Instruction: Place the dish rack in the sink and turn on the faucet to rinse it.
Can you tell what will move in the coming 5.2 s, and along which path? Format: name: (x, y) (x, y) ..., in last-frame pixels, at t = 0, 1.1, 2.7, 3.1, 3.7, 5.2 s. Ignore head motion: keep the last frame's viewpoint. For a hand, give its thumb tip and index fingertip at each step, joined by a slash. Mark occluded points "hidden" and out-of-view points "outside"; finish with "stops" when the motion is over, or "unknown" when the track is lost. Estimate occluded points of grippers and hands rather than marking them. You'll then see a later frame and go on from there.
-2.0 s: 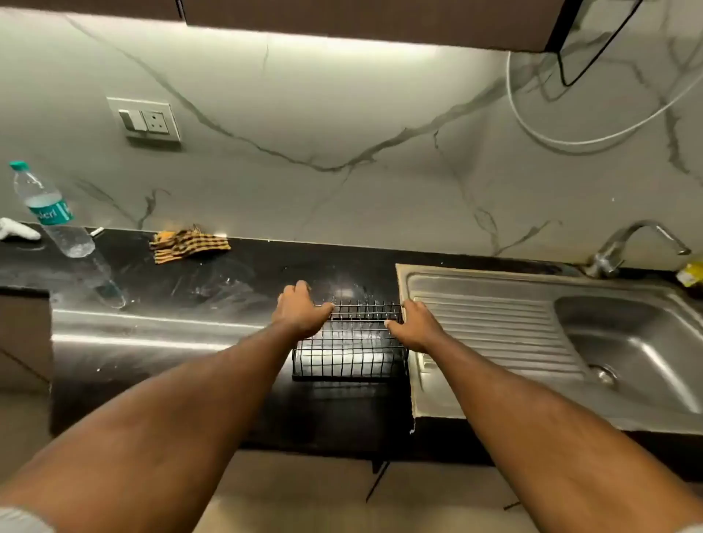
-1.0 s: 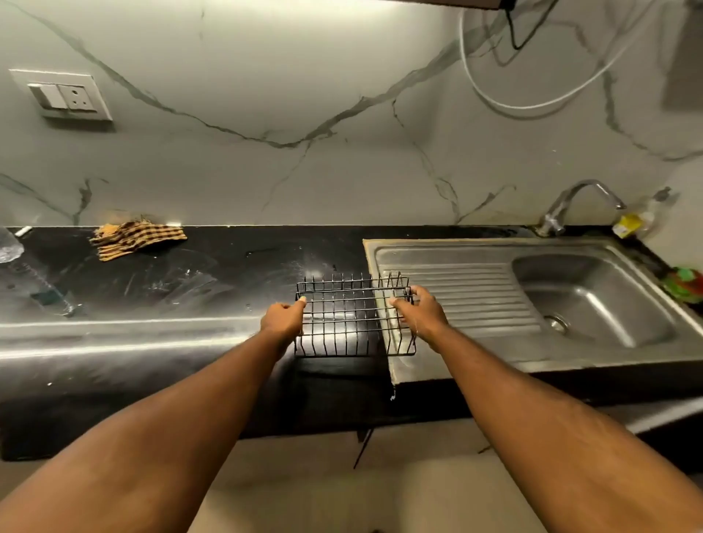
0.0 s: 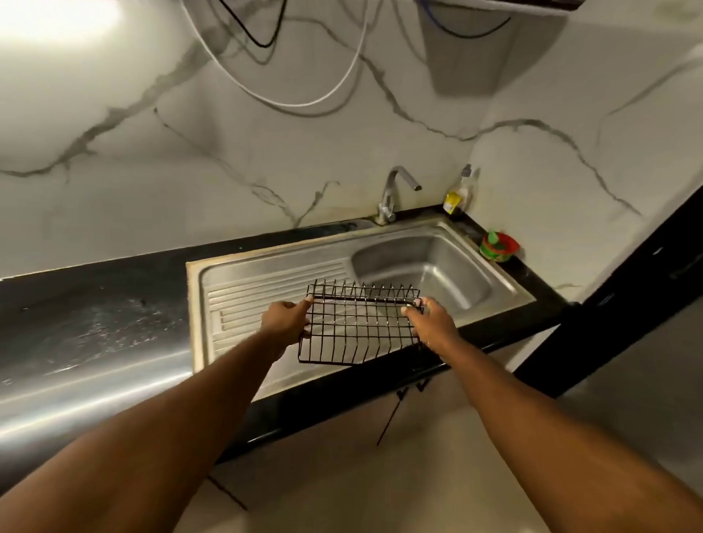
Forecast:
black wire dish rack: (360, 323) (415, 270) (414, 272) (414, 268) (413, 269) (416, 250)
left hand: (313, 297)/(308, 316) (384, 254)/(380, 263) (388, 248)/(370, 254) (382, 247)/(375, 253) (380, 248)/(375, 256) (403, 245)/(389, 268)
right hand: (403, 307)/(420, 297) (437, 257)/(441, 258) (394, 212)/(399, 200) (395, 207)/(396, 207) (384, 217)/(379, 217) (437, 238)/(440, 240)

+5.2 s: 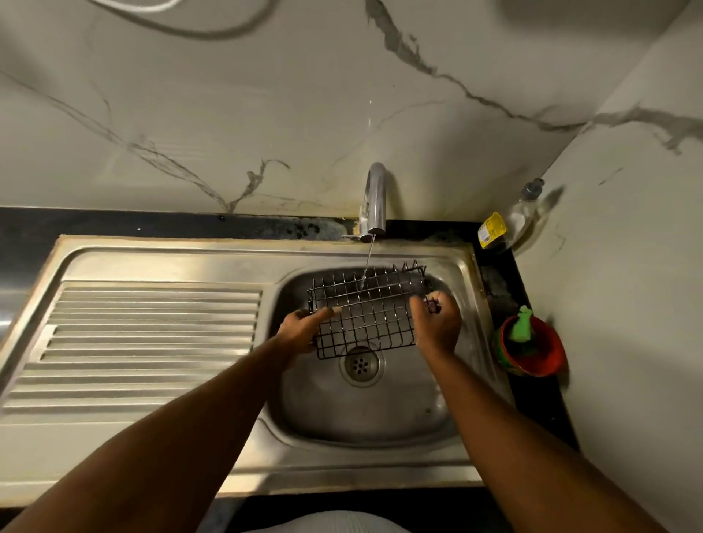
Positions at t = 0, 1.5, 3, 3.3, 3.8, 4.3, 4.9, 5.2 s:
black wire dish rack: (369, 311) (357, 293) (354, 286) stops
left hand: (339, 306)/(323, 320) (317, 258)/(322, 276) (291, 238)/(305, 270) (296, 236)/(307, 271) (294, 235)/(301, 268) (296, 238)/(304, 269) (295, 241)/(309, 271) (299, 240)/(312, 269)
right hand: (414, 300)/(420, 305) (367, 259)/(383, 231) (394, 272)/(417, 260) (346, 287)/(378, 265) (382, 311)/(399, 284) (407, 271)/(417, 265) (337, 295)/(340, 266) (381, 265)/(408, 254)

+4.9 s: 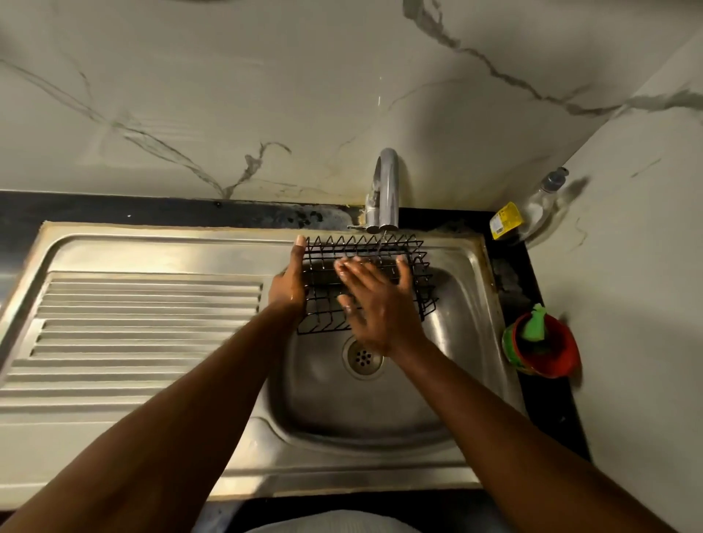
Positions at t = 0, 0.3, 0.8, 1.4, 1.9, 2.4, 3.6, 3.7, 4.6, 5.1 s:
black wire dish rack: (362, 282) (361, 282) (358, 287) (361, 284) (353, 293) (332, 305) (352, 297) (342, 305) (345, 310) (348, 312)
left hand: (298, 235)/(311, 265) (302, 234)/(315, 263) (288, 248)/(299, 270) (296, 247)/(308, 266) (317, 239)/(321, 264) (323, 243)/(324, 273) (331, 250)/(332, 290) (317, 255)/(319, 295) (323, 256)/(323, 296) (329, 271)/(318, 309)
right hand: (343, 293)/(345, 262) (389, 261)/(416, 248) (383, 252)/(406, 228) (392, 248)/(411, 227) (389, 245)/(399, 250) (341, 264)/(364, 266) unknown

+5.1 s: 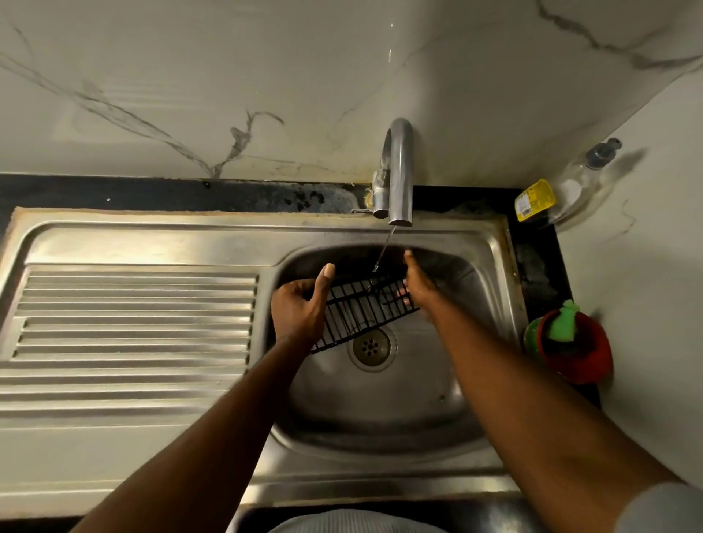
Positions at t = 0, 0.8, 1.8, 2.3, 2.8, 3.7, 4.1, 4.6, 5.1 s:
black wire dish rack: (354, 307) (345, 303) (358, 290) (345, 290) (349, 291) (359, 281) (346, 296) (350, 292) (356, 295)
left hand: (331, 266)/(319, 308) (316, 244)/(332, 290) (337, 233)/(336, 282) (318, 238)/(333, 277) (322, 233)/(328, 282) (323, 239)/(335, 252) (304, 253)/(314, 285) (322, 243)/(318, 291) (317, 259)/(324, 283)
right hand: (408, 251)/(401, 273) (349, 226)/(369, 220) (382, 225)/(389, 248) (341, 256)/(368, 232) (382, 237)/(390, 238) (386, 225)/(397, 236) (359, 240)/(368, 248) (390, 246)/(412, 263) (322, 256)/(364, 248)

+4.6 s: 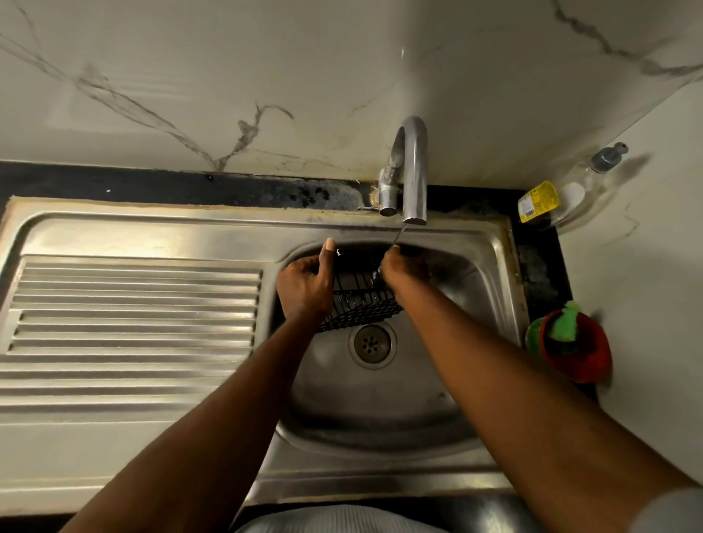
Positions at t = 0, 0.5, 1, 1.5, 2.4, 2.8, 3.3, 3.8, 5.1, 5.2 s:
black wire dish rack: (354, 290) (362, 294) (361, 294) (366, 293) (367, 297) (359, 288) (360, 294) (368, 308) (357, 290) (361, 289)
left hand: (329, 241)/(324, 288) (323, 257)/(329, 281) (330, 247)/(330, 295) (327, 256)/(330, 293) (319, 262)/(319, 305) (326, 240)/(331, 280) (323, 249)/(324, 291) (313, 257)/(321, 284) (332, 257)/(351, 282) (339, 256)/(352, 273)
right hand: (393, 245)/(414, 263) (329, 253)/(370, 246) (400, 247)/(409, 269) (337, 255)/(382, 256) (350, 275)/(384, 268) (363, 238)/(398, 249) (409, 250)/(409, 266) (406, 241)/(418, 257) (361, 243)/(395, 229) (341, 251)/(372, 230)

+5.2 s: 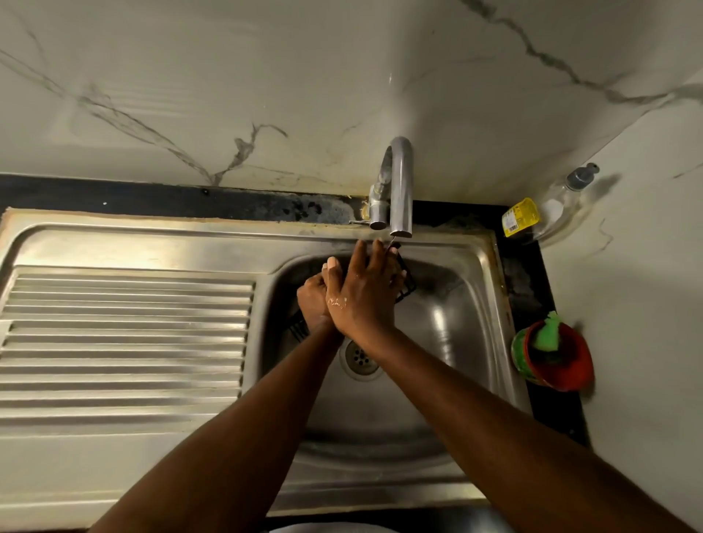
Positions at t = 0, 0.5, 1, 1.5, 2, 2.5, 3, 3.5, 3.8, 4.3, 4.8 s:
black wire dish rack: (351, 299) (349, 296) (356, 296) (356, 298) (345, 308) (341, 300) (339, 307) (342, 300) (336, 302) (334, 308) (355, 314)
left hand: (330, 267)/(343, 284) (328, 257)/(338, 282) (327, 261)/(336, 287) (348, 253)/(344, 270) (336, 254)/(332, 264) (330, 246)/(324, 260) (315, 254)/(311, 288) (313, 239)/(315, 272) (299, 246)/(308, 276) (280, 259)/(290, 298) (283, 277)/(262, 272)
right hand: (333, 262)/(362, 242) (367, 241)/(400, 235) (392, 229)/(389, 270) (372, 230)/(385, 242) (356, 241)/(362, 260) (367, 256)/(364, 264) (322, 251)/(336, 258) (372, 251)/(356, 270) (360, 249)/(355, 266) (382, 301)/(382, 320) (286, 284)/(305, 255)

